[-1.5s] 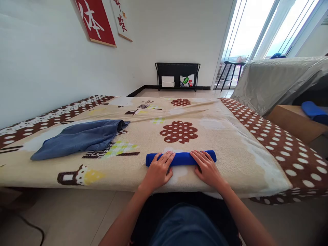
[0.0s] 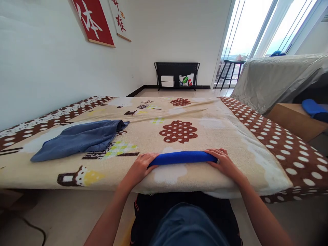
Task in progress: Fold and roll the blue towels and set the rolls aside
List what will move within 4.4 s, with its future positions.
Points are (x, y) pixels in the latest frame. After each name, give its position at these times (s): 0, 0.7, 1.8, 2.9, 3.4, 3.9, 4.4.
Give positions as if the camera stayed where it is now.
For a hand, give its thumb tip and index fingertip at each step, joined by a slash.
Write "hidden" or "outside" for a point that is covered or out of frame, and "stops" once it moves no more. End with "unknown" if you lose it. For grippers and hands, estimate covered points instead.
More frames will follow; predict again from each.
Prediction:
rolled bright blue towel: (182, 157) (181, 156) (189, 137) (182, 132) (198, 125) (246, 122) (249, 95)
left hand: (157, 166)/(160, 156) (154, 165)/(157, 154) (190, 180)/(188, 161) (187, 163)/(181, 155) (197, 164)/(189, 152) (199, 168)/(191, 152) (198, 167)/(191, 154)
right hand: (209, 161)/(204, 152) (208, 160)/(205, 150) (178, 109)/(190, 102) (169, 110)/(176, 110) (188, 98)/(202, 103) (247, 94)/(259, 98) (258, 81)/(271, 84)

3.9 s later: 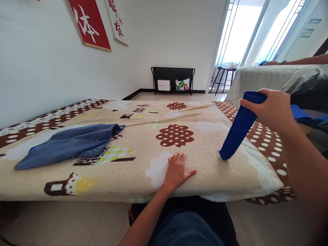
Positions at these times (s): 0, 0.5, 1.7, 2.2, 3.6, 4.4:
rolled bright blue towel: (239, 126) (242, 101) (233, 130) stops
grey-blue towel with lettering: (71, 144) (71, 144) (72, 143) (113, 141) (187, 161) (180, 158)
left hand: (196, 172)/(188, 156) (195, 171)/(189, 158) (101, 145)/(100, 145) (153, 131)/(153, 132) (186, 167)/(188, 159) (147, 146)/(147, 139)
right hand: (239, 101)/(250, 104) (249, 89)/(261, 92) (245, 140)/(249, 136) (215, 137)/(214, 135) (188, 164)/(187, 163) (230, 141)/(227, 137)

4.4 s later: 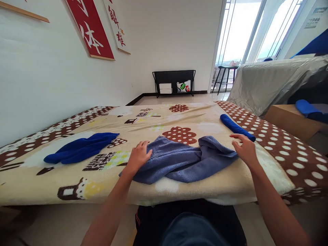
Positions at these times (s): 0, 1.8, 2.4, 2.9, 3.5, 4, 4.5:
grey-blue towel with lettering: (182, 161) (182, 162) (179, 162) (179, 153) (176, 145) (179, 146) (180, 147)
right hand: (233, 141)/(230, 137) (262, 135)/(263, 133) (276, 145)/(274, 142) (240, 123)/(242, 123) (215, 133)/(218, 124) (219, 137)/(220, 130) (252, 170)/(247, 158)

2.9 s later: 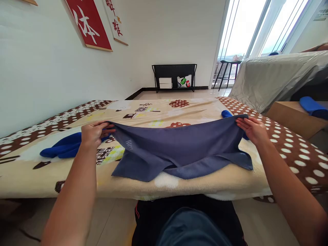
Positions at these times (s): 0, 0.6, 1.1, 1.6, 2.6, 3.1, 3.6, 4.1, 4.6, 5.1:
left hand: (110, 124)/(109, 122) (136, 128)/(134, 123) (136, 137)/(133, 134) (119, 165)/(116, 161) (106, 170)/(103, 178) (103, 171)/(99, 175) (170, 176)/(177, 170) (170, 180)/(175, 177) (171, 181)/(175, 180) (127, 181)/(132, 175)
right hand: (243, 119)/(244, 119) (215, 129)/(219, 120) (220, 134)/(221, 127) (252, 167)/(248, 156) (261, 164)/(256, 163) (266, 165)/(258, 163) (200, 175)/(193, 171) (197, 176)/(193, 175) (196, 178)/(194, 178) (234, 173)/(232, 168)

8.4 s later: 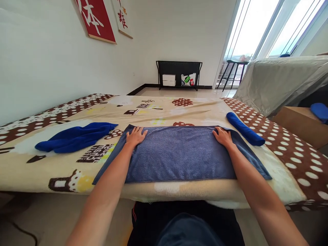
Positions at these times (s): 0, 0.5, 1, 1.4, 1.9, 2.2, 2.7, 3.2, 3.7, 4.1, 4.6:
left hand: (147, 130)/(143, 127) (139, 129)/(133, 127) (181, 131)/(182, 126) (153, 130)/(150, 126) (140, 130)/(134, 127) (138, 136)/(133, 131) (112, 168)/(109, 159) (101, 177)/(97, 184) (112, 173)/(110, 165) (134, 172)/(140, 164) (134, 171)/(137, 169)
right hand: (214, 130)/(216, 128) (223, 130)/(226, 128) (183, 134)/(184, 128) (208, 130)/(208, 127) (224, 129)/(226, 128) (225, 134)/(228, 131) (253, 165)/(254, 155) (266, 171)/(268, 175) (255, 167)/(255, 161) (228, 163)/(227, 161) (213, 160)/(213, 153)

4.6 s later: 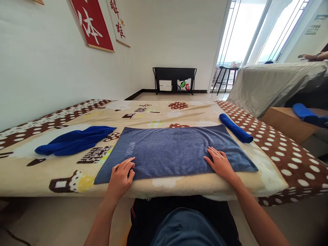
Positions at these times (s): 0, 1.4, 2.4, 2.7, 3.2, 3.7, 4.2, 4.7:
left hand: (132, 170)/(135, 168) (131, 171)/(134, 170) (165, 144)/(168, 138) (174, 136)/(175, 131) (137, 132)/(133, 130) (135, 132)/(130, 131) (145, 131)/(141, 129) (136, 133)/(132, 130)
right hand: (206, 157)/(206, 150) (191, 147)/(189, 141) (192, 129)/(194, 126) (178, 136)/(178, 131) (195, 131)/(194, 128) (212, 128)/(213, 128) (182, 136)/(181, 131) (177, 153)/(174, 149)

